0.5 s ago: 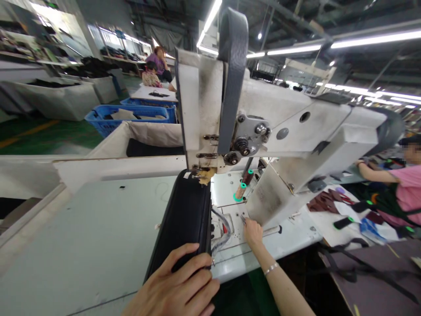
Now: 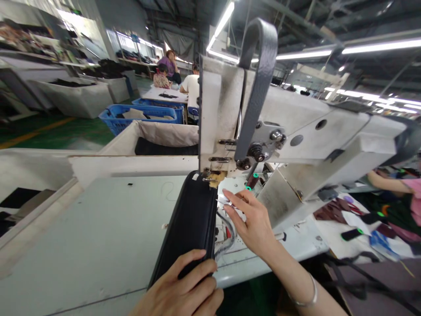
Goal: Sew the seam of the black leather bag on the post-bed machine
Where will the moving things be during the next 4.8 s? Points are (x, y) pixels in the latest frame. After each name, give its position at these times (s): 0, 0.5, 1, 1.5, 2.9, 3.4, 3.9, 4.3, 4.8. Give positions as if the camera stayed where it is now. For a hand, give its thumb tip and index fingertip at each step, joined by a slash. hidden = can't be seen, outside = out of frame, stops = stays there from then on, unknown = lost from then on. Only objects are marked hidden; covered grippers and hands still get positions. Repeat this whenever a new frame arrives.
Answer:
black leather bag: (189, 233) (189, 227) (184, 247) (182, 252) (183, 245) stops
pink thread snips: (232, 204) (218, 214) (225, 215) (211, 238) (245, 229) (253, 210) (230, 215) (243, 189) (261, 194)
left hand: (223, 300)/(220, 295) (195, 276)/(207, 274) (202, 217)/(206, 229) (204, 218)/(204, 234) (222, 202)/(213, 207) (184, 261)/(198, 265) (186, 240)/(216, 235) (201, 167)/(202, 166) (216, 162)/(221, 164)
right hand: (229, 208)/(223, 192) (219, 220)/(211, 203) (222, 221)/(225, 214) (204, 242)/(210, 240) (224, 222)/(230, 230) (229, 194)/(219, 190) (207, 215)/(205, 218) (218, 168)/(216, 174) (235, 173)/(236, 184)

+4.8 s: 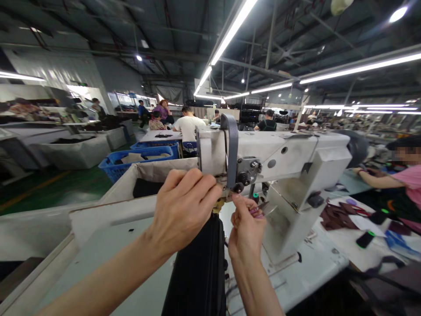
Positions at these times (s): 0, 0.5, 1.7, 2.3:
black leather bag: (198, 270) (198, 270) (207, 264) (208, 264)
pink thread snips: (257, 211) (239, 219) (269, 256) outside
left hand: (215, 192)/(219, 193) (192, 214)/(199, 214) (211, 283)/(207, 236) (205, 268)/(208, 228)
right hand: (232, 197)/(235, 206) (216, 216)/(220, 224) (252, 248)/(257, 258) (217, 308)/outside

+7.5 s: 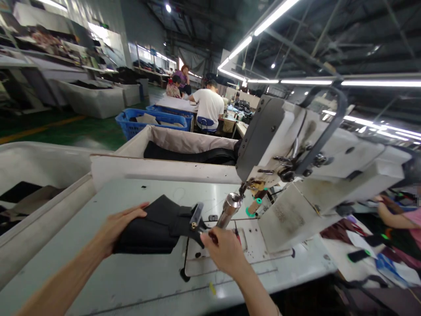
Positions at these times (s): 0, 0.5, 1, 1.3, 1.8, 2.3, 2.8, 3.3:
black leather bag: (157, 228) (141, 83) hidden hidden hidden hidden hidden hidden
pink thread snips: (208, 234) (225, 262) (271, 224) (262, 206) (278, 249) (286, 235) (255, 229) (266, 233)
left hand: (144, 203)/(144, 201) (174, 123)/(168, 115) (237, 190)/(241, 190) (231, 199)/(237, 198) (250, 235)/(253, 237) (251, 219)/(251, 224) (241, 216)/(246, 217) (240, 216)/(246, 217)
right hand: (207, 237)/(210, 244) (210, 271)/(215, 266) (252, 215)/(255, 217) (248, 198)/(252, 198) (259, 249)/(256, 251) (277, 228)/(270, 217) (246, 226)/(243, 222) (248, 230)/(245, 221)

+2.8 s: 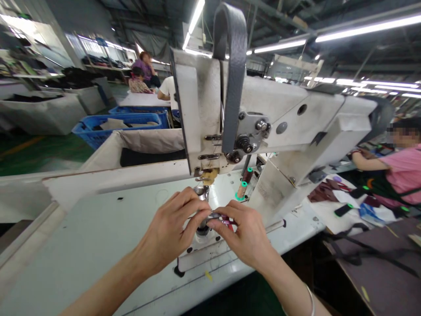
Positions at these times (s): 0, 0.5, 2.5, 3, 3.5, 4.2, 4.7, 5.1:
pink thread snips: (224, 220) (234, 222) (230, 209) (229, 210) (227, 209) (225, 202) (211, 195) (203, 201)
right hand: (211, 221)/(211, 216) (211, 226)/(212, 215) (223, 208)/(219, 205) (222, 209)/(218, 206) (220, 208)/(217, 205) (217, 198)/(214, 192) (206, 184)/(202, 178) (207, 186)/(200, 186)

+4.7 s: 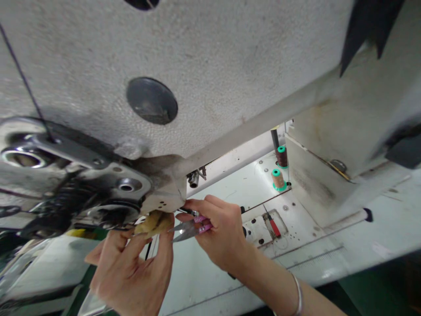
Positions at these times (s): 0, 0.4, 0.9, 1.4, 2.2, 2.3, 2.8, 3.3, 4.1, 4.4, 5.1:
pink thread snips: (194, 228) (182, 241) (204, 268) (214, 285) (189, 279) (186, 280) (210, 245) (214, 235) (213, 235) (213, 239) (211, 241)
left hand: (165, 224)/(159, 236) (167, 224)/(160, 241) (184, 248)/(189, 238) (179, 277)/(183, 276) (129, 238)/(114, 239) (127, 238)/(116, 238) unknown
right hand: (182, 218)/(178, 208) (185, 219)/(179, 219) (192, 258)/(187, 252) (188, 278)/(174, 268) (179, 262)/(169, 271) (178, 261)/(168, 270) (214, 235)/(196, 240) (203, 222)/(193, 220) (200, 219)/(194, 217) (201, 218)/(196, 217) (203, 221)/(196, 219)

